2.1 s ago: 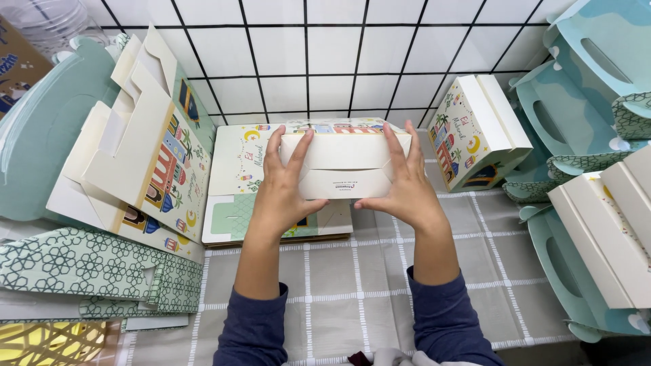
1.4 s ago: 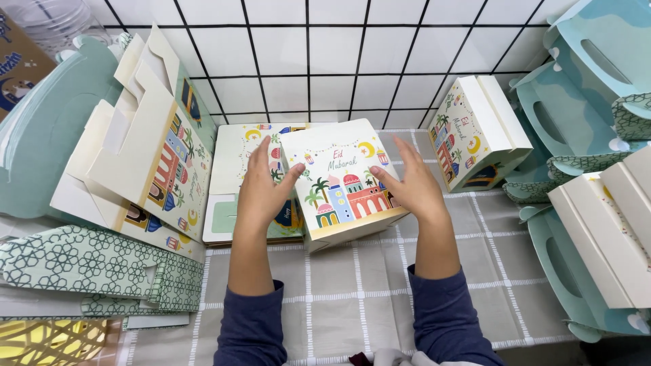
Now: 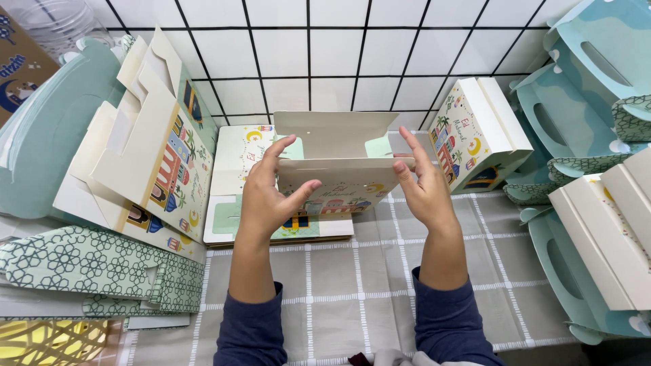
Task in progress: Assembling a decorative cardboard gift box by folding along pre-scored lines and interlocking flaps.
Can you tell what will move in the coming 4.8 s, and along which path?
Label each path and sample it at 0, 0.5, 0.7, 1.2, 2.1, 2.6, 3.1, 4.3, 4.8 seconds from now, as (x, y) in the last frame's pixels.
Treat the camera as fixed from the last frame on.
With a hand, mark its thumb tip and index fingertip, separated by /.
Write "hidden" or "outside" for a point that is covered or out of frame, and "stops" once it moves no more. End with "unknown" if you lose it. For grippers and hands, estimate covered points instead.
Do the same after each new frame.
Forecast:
cream Eid Mubarak gift box: (336, 165) (338, 173) (340, 174) (338, 176) (338, 172) (328, 161) (329, 159) (322, 157) (324, 156)
left hand: (321, 183)/(291, 136) (313, 188)/(296, 155) (309, 186)/(303, 158) (306, 179)/(309, 170) (324, 204)/(315, 174) (317, 179)/(300, 152) (323, 183)/(303, 158) (265, 163)/(263, 130) (312, 170)/(276, 129)
right hand: (397, 160)/(402, 128) (383, 175)/(381, 163) (386, 174)/(382, 165) (385, 163)/(382, 147) (344, 202)/(350, 173) (365, 166)/(378, 151) (359, 171)/(374, 142) (331, 198)/(349, 147) (330, 203)/(348, 149)

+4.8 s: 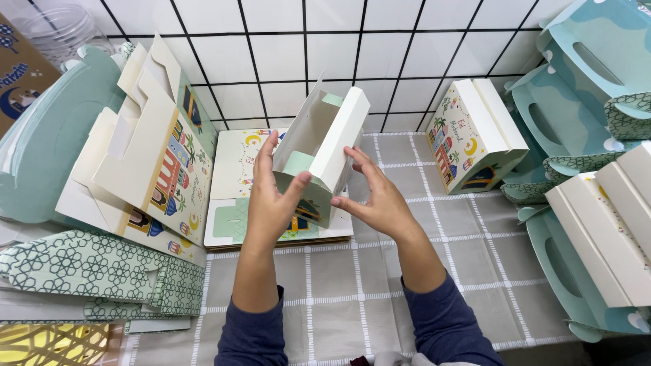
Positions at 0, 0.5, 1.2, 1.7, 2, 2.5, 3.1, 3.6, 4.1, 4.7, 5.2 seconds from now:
cream Eid Mubarak gift box: (321, 158) (331, 164) (346, 188) (353, 202) (356, 211) (356, 215) (354, 203) (348, 201) (324, 189) (327, 185) (330, 185)
left hand: (309, 171)/(274, 131) (320, 201)/(278, 127) (300, 195)/(288, 184) (305, 208)/(300, 174) (306, 212)/(307, 179) (318, 213)/(315, 185) (321, 193)/(303, 160) (307, 224)/(274, 145) (271, 211)/(257, 135) (280, 205)/(272, 147) (277, 202)/(270, 144)
right hand: (328, 203)/(346, 150) (346, 193)/(353, 158) (425, 155)/(402, 136) (397, 188)/(402, 168) (395, 205)/(401, 175) (391, 215)/(394, 174) (393, 187)/(393, 170) (372, 198)/(373, 176) (368, 224)/(409, 129) (346, 228)/(384, 158) (349, 223)/(384, 160)

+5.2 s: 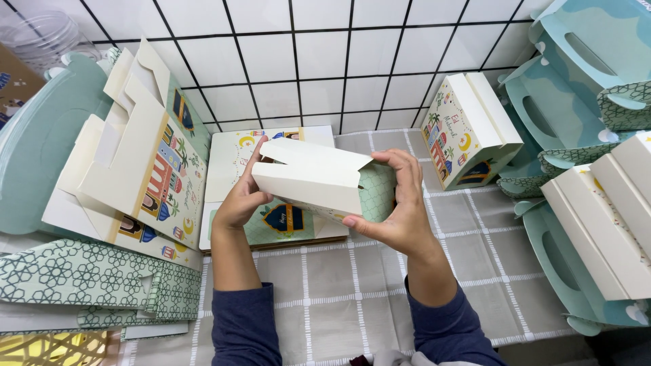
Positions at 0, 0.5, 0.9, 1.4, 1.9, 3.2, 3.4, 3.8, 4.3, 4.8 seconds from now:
cream Eid Mubarak gift box: (323, 183) (318, 196) (311, 186) (311, 185) (311, 180) (301, 172) (302, 172) (298, 173) (324, 176) (351, 181)
left hand: (272, 202)/(263, 144) (261, 195)/(262, 133) (250, 192)/(260, 134) (249, 197)/(257, 150) (248, 178)/(263, 143) (233, 156)/(260, 133) (233, 158)/(259, 136) (229, 158)/(256, 133) (296, 193)/(262, 148) (338, 229)/(321, 173)
right hand: (342, 221)/(376, 156) (353, 213)/(386, 161) (350, 215)/(391, 133) (366, 205)/(387, 157) (372, 197)/(378, 155) (362, 197)/(365, 162) (361, 195)/(365, 161) (371, 212)/(390, 128) (392, 168)/(407, 128) (357, 203)/(359, 178)

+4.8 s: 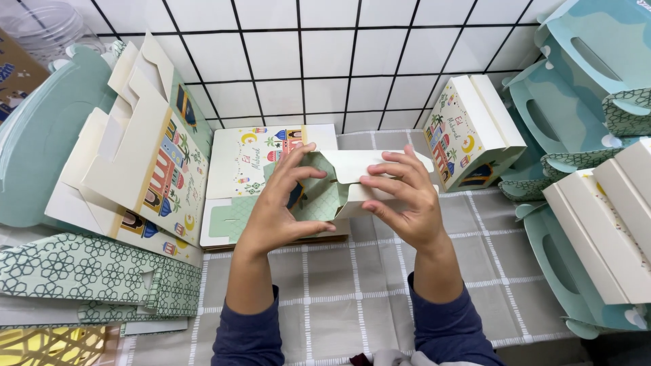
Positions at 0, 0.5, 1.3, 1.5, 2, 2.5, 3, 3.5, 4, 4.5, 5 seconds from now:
cream Eid Mubarak gift box: (356, 183) (358, 181) (354, 173) (357, 175) (358, 176) (356, 172) (358, 176) (359, 182) (366, 197) (368, 203) (374, 211)
left hand: (342, 230)/(326, 174) (340, 224)/(328, 199) (344, 211)/(322, 171) (348, 215)/(333, 167) (346, 217)/(334, 181) (341, 219)/(328, 182) (341, 217)/(336, 177) (345, 220)/(337, 188) (350, 234)/(343, 199) (352, 240)/(342, 202) (352, 250)/(349, 204)
right hand: (362, 205)/(363, 180) (350, 191)/(346, 176) (347, 189)/(344, 174) (349, 192)/(346, 180) (350, 189)/(348, 181) (340, 194)/(340, 185) (346, 192)/(347, 186) (349, 202)/(354, 197) (354, 194)/(357, 184) (358, 199)/(363, 189) (362, 213)/(363, 178)

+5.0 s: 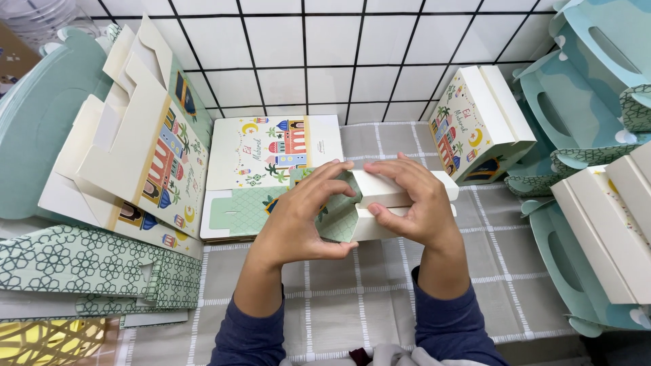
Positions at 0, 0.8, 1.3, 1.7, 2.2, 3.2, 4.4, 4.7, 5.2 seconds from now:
cream Eid Mubarak gift box: (378, 205) (386, 219) (384, 214) (384, 214) (384, 217) (383, 214) (378, 213) (379, 211) (379, 203)
left hand: (355, 245)/(353, 197) (365, 266)/(372, 208) (368, 260)/(371, 180) (367, 258)/(372, 190) (365, 259)/(371, 219) (359, 250)/(370, 213) (359, 250)/(357, 212) (358, 247)/(358, 204) (353, 233)/(353, 187)
right hand: (366, 208)/(368, 171) (379, 204)/(383, 181) (374, 195)/(379, 186) (372, 203)/(376, 196) (371, 209)/(378, 203) (372, 211)/(376, 207) (370, 219)/(373, 212) (372, 214)/(375, 208) (367, 200)/(366, 182)

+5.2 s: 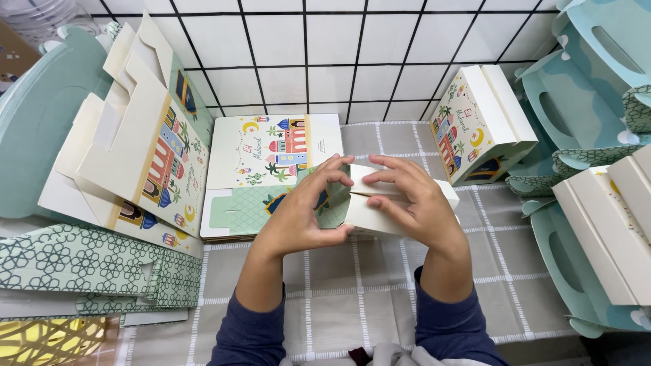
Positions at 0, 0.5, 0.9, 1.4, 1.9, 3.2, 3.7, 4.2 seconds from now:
cream Eid Mubarak gift box: (378, 201) (376, 197) (373, 199) (356, 188) (347, 185) (330, 178) (328, 183) (332, 188)
left hand: (353, 231)/(352, 185) (344, 214)/(348, 172) (364, 227)/(358, 162) (331, 210)/(317, 148) (321, 204)/(306, 140) (306, 209)/(298, 130) (298, 173)/(301, 134) (303, 177)/(307, 142)
right hand: (367, 198)/(365, 181) (357, 186)/(358, 161) (346, 189)/(364, 142) (371, 223)/(389, 150) (366, 210)/(413, 131) (333, 223)/(354, 170) (336, 227)/(351, 163) (342, 233)/(345, 181)

